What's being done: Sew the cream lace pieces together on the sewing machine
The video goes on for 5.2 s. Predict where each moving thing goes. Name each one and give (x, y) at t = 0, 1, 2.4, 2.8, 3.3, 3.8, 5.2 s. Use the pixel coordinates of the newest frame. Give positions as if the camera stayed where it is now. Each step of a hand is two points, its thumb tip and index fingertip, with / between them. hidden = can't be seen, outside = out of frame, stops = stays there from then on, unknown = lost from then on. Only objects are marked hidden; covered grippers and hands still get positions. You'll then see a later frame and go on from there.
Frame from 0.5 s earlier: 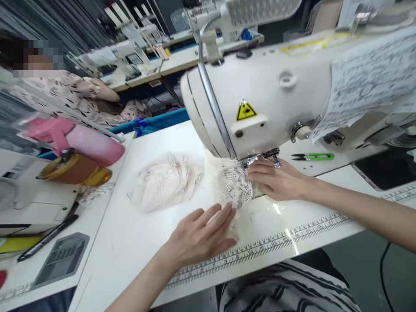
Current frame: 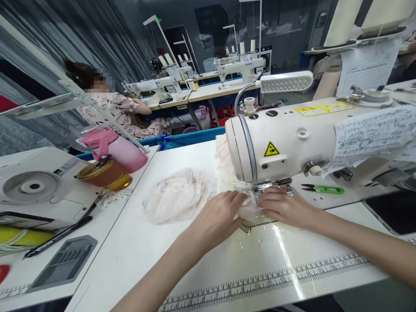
cream lace piece: (250, 206) (256, 213) (260, 212) (258, 208) (253, 209) (255, 209) (258, 204)
left hand: (240, 212)/(246, 203) (243, 213)/(259, 199) (252, 214)/(260, 196) (247, 215)/(260, 200) (241, 216)/(256, 198) (246, 214)/(254, 195) (252, 211)/(258, 195)
right hand: (265, 206)/(260, 207) (268, 201)/(261, 205) (272, 195)/(268, 202) (270, 199)/(261, 199) (264, 206)/(257, 207) (266, 204)/(258, 205) (271, 198)/(263, 193)

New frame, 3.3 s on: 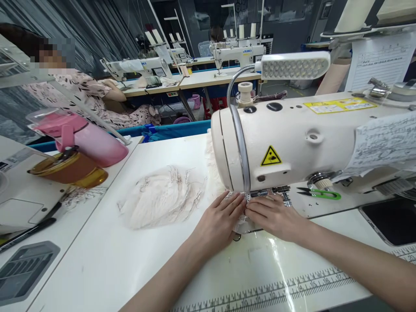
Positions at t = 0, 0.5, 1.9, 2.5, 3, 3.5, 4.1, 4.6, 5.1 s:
cream lace piece: (244, 217) (246, 217) (251, 210) (247, 213) (240, 205) (231, 202) (245, 217) (243, 217) (242, 210)
left hand: (231, 224)/(248, 203) (237, 221)/(246, 200) (243, 219)/(250, 200) (240, 216)/(248, 204) (236, 221)/(241, 222) (241, 223)/(242, 226) (235, 227)/(249, 202) (236, 227)/(251, 207) (238, 227)/(251, 205)
right hand: (257, 213)/(248, 214) (258, 211)/(250, 212) (264, 204)/(256, 199) (260, 209)/(251, 208) (253, 220)/(250, 220) (251, 227)/(250, 229) (253, 223)/(249, 230) stops

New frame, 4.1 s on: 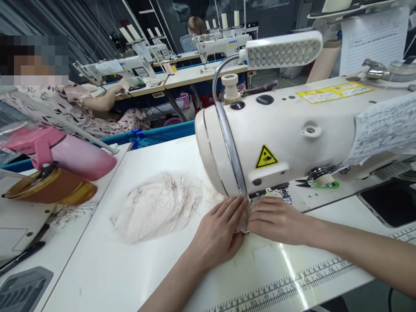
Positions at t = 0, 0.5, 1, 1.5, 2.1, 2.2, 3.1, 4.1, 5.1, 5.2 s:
cream lace piece: (246, 217) (244, 217) (243, 210) (246, 209) (251, 213) (252, 212) (243, 207) (218, 197) (214, 202) (213, 202)
left hand: (237, 229)/(249, 202) (237, 228)/(251, 206) (240, 228)/(251, 204) (243, 224)/(251, 201) (246, 221)/(252, 199) (247, 221)/(252, 200) (236, 214)/(243, 209) (249, 216)/(251, 199) stops
right hand: (255, 223)/(252, 230) (254, 223)/(253, 229) (256, 222)/(252, 229) (259, 217)/(255, 223) (262, 205)/(260, 207) (261, 203)/(261, 204) (258, 205)/(254, 209) (262, 206)/(251, 196) stops

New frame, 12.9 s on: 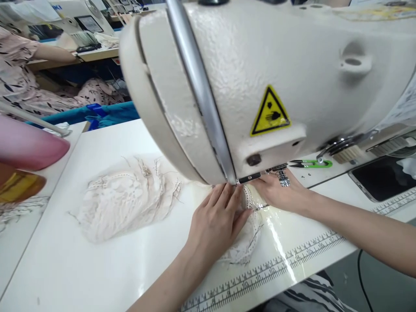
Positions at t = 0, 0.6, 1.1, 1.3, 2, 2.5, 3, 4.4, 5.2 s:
cream lace piece: (246, 225) (246, 224) (247, 221) (245, 220) (240, 217) (241, 201) stops
left hand: (251, 211)/(244, 184) (250, 210)/(243, 183) (251, 208)/(243, 183) (256, 218)/(251, 203) (231, 264)/(239, 250) (249, 217)/(248, 213) (238, 224)/(249, 210) (234, 216)/(241, 205) (224, 209)/(238, 187)
right hand: (261, 182)/(240, 177) (265, 182)/(243, 176) (262, 181)/(241, 177) (264, 189)/(248, 195) (271, 202)/(268, 209) (267, 203)/(255, 202) (256, 209)/(251, 209) (250, 208)/(241, 206) (252, 193)/(244, 198)

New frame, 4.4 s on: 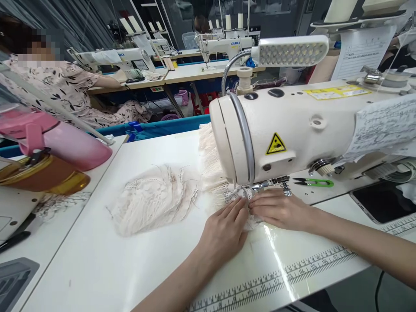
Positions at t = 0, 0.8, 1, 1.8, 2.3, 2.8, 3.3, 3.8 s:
left hand: (243, 222)/(250, 213) (235, 215)/(248, 196) (240, 215)/(248, 197) (247, 211)/(250, 195) (246, 213)/(252, 204) (240, 211)/(246, 205) (239, 212)/(248, 197) (242, 213)/(249, 196)
right hand: (258, 215)/(250, 213) (260, 202)/(252, 207) (262, 199)/(254, 203) (266, 195)/(253, 200) (267, 195)/(253, 196) (260, 203)/(248, 202) (256, 204)/(251, 209) (256, 204)/(251, 204)

